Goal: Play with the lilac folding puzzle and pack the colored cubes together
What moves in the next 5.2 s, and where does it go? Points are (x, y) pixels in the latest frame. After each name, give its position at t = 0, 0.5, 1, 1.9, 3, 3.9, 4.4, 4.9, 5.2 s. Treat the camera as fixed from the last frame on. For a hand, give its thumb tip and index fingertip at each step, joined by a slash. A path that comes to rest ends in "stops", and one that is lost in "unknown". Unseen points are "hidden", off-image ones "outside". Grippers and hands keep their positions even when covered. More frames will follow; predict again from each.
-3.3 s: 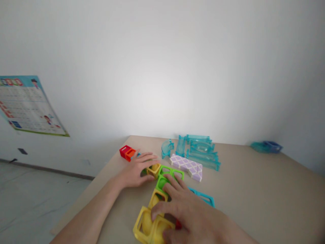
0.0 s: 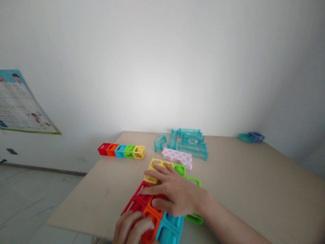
red-orange-blue cube row: (150, 225) (134, 217) (121, 210) (130, 159) stops
green-yellow cube pair: (174, 169) (175, 168) (175, 168) (175, 168) (168, 172) (150, 182) (150, 182) (139, 186) (94, 173)
yellow-yellow-red cube row: (152, 178) (152, 176) (152, 176) (152, 176) (148, 182) (169, 212) (172, 215) stops
green cube pair: (194, 200) (195, 201) (195, 201) (195, 201) (192, 202) (163, 163) stops
right hand: (154, 205)/(140, 193) (153, 205)/(139, 191) (153, 200)/(142, 189) (154, 202)/(140, 188) (180, 167)/(171, 161) (161, 181)/(161, 165) (154, 211)/(149, 168) (155, 207)/(151, 167) (156, 205)/(151, 167)

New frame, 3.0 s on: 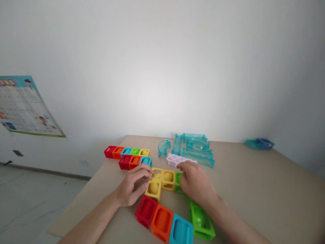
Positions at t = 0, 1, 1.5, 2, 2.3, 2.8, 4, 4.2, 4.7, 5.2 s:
green-yellow cube pair: (175, 181) (157, 191) (156, 191) (145, 195) (98, 179) (113, 158) stops
yellow-yellow-red cube row: (153, 190) (176, 225) (180, 229) (180, 229) (180, 229) (180, 229) (149, 212) (151, 214) (106, 186) (113, 168)
green cube pair: (200, 214) (168, 171) (167, 171) (167, 171) (167, 171) (167, 171) (167, 175) (166, 176) (165, 179) (159, 182)
orange-blue cube pair: (172, 227) (172, 227) (172, 227) (172, 227) (172, 227) (172, 227) (172, 227) (172, 227) (172, 227) (172, 217)
left hand: (147, 182)/(152, 181) (156, 202)/(160, 201) (157, 191)/(163, 191) (142, 191)/(148, 188) (96, 174)/(97, 171) (113, 154)/(114, 152) (158, 233)/(153, 243) outside (115, 197)/(111, 194) (125, 171)/(122, 165)
right hand: (186, 175)/(176, 168) (167, 190)/(167, 172) (160, 224)/(154, 176) (161, 219)/(156, 174) (162, 217)/(156, 174) (162, 217)/(157, 174) (167, 186)/(159, 174) (166, 188)/(157, 175) (168, 189)/(156, 179) (165, 189)/(159, 171)

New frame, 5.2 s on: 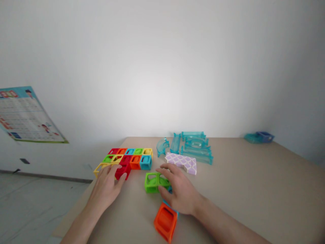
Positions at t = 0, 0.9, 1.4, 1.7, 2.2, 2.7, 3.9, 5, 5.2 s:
row of five rainbow cubes: (131, 152) (140, 154) (141, 152) (141, 152) (141, 152) (139, 152) (133, 153) (140, 134) (140, 134)
red-orange-blue cube row: (135, 162) (147, 163) (149, 160) (149, 160) (148, 160) (146, 160) (141, 161) (144, 139) (144, 139)
green-yellow cube pair: (113, 159) (122, 160) (124, 161) (124, 161) (124, 159) (121, 160) (114, 160) (127, 138) (127, 137)
yellow-yellow-red cube row: (112, 170) (121, 173) (124, 173) (124, 173) (123, 171) (121, 172) (114, 171) (128, 144) (128, 143)
green cube pair: (157, 182) (151, 179) (154, 171) (152, 169) (151, 169) (150, 170) (143, 171) (146, 143) (146, 143)
orange-blue cube pair: (168, 214) (159, 206) (157, 194) (149, 185) (147, 185) (145, 186) (138, 187) (142, 152) (143, 150)
left hand: (124, 173)/(121, 167) (138, 176)/(135, 160) (150, 201)/(158, 178) (139, 188)/(145, 168) (112, 163)/(110, 159) (117, 165)/(117, 159) (134, 178)/(131, 185) (141, 148)/(140, 143) (141, 147)/(138, 141)
right hand: (162, 188)/(156, 170) (158, 178)/(156, 169) (165, 167)/(158, 161) (161, 169)/(156, 162) (165, 179)/(157, 158) (161, 183)/(156, 157) (156, 184)/(149, 164) (157, 186)/(154, 166) (157, 186)/(153, 169)

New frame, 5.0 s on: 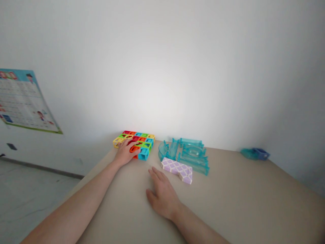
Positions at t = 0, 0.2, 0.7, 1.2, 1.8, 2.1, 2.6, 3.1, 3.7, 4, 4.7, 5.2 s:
lilac folding snake puzzle: (177, 169) (177, 169) (177, 169) (177, 169) (172, 172) (171, 176) (178, 184) stops
bunch of translucent teal track pieces: (185, 154) (185, 154) (183, 150) (178, 150) (176, 150) (175, 151) (175, 150) (174, 150) (173, 148) (173, 148) (176, 151) (176, 152)
left hand: (138, 149)/(138, 143) (138, 148)/(136, 141) (150, 153)/(147, 143) (148, 154)/(145, 146) (148, 155)/(148, 146) (163, 160)/(167, 149) (164, 152)/(163, 142) (162, 149)/(157, 137) (161, 150)/(164, 139) (158, 149)/(160, 141) (167, 161)/(164, 148) (160, 159)/(166, 148)
right hand: (151, 192)/(149, 170) (150, 191)/(148, 172) (190, 162)/(197, 153) (185, 162)/(190, 153) (184, 163)/(183, 153) (186, 162)/(183, 154) (180, 157)/(183, 151) (185, 152)/(186, 153) (172, 157)/(170, 149) (172, 156)/(170, 150) (190, 154)/(185, 148) (198, 148)/(198, 142)

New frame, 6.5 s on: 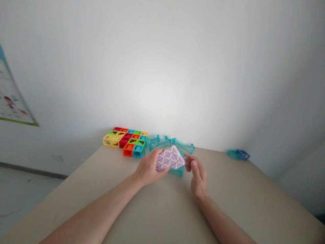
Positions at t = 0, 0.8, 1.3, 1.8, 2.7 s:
lilac folding snake puzzle: (169, 159) (164, 183) (162, 182) (161, 190) (157, 201)
left hand: (168, 167)/(166, 151) (162, 164)/(162, 170) (161, 161)/(162, 168) (165, 164)/(162, 170) (165, 164)/(163, 176)
right hand: (192, 161)/(184, 156) (167, 167)/(164, 174) (167, 166)/(164, 173) (170, 166)/(169, 179) (170, 173)/(168, 172)

